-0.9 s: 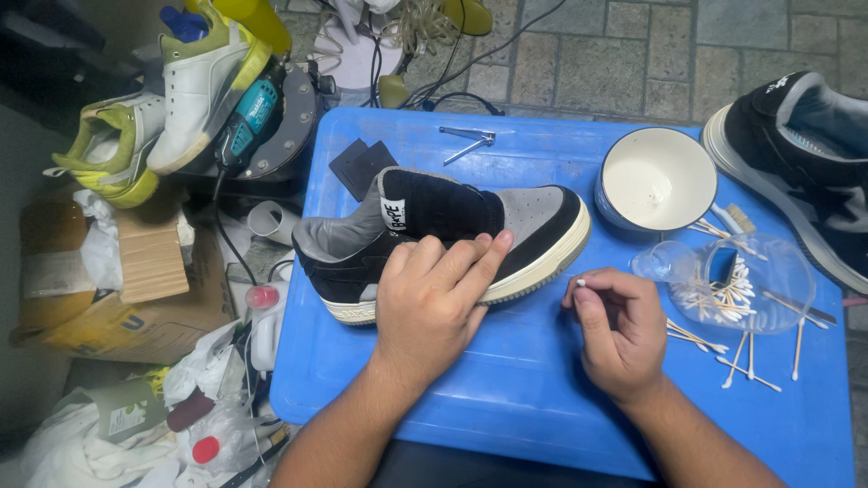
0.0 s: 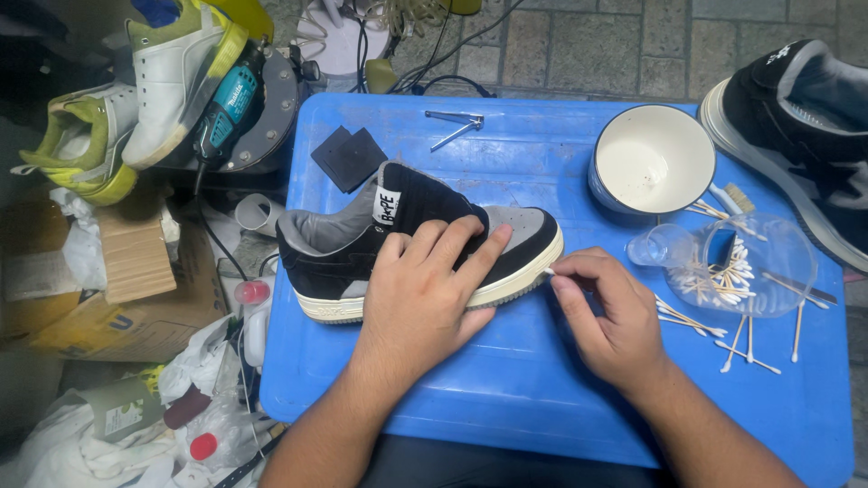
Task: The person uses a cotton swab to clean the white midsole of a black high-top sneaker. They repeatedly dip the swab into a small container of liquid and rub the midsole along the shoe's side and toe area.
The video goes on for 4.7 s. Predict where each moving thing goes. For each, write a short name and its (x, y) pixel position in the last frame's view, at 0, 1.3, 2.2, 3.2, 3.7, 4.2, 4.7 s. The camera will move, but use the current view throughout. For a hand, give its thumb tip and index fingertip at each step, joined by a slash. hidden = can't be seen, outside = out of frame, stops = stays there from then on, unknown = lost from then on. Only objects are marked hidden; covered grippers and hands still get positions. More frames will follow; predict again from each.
black and grey BAPE sneaker: (414, 248) (420, 264) (426, 256) (422, 253) (422, 268) stops
wooden cotton swab: (556, 275) (712, 226) (681, 243) (574, 279) (581, 295) (559, 272) (553, 270)
left hand: (487, 310)/(506, 226) (513, 300)/(516, 238) (517, 297)/(522, 236) (519, 287)/(518, 226) (522, 287)/(520, 230) stops
right hand: (557, 282)/(557, 266) (722, 223)/(737, 201) (686, 252)/(689, 234) (597, 296)/(609, 302) (595, 290)/(585, 277) (570, 274)/(561, 268) (556, 282)/(560, 265)

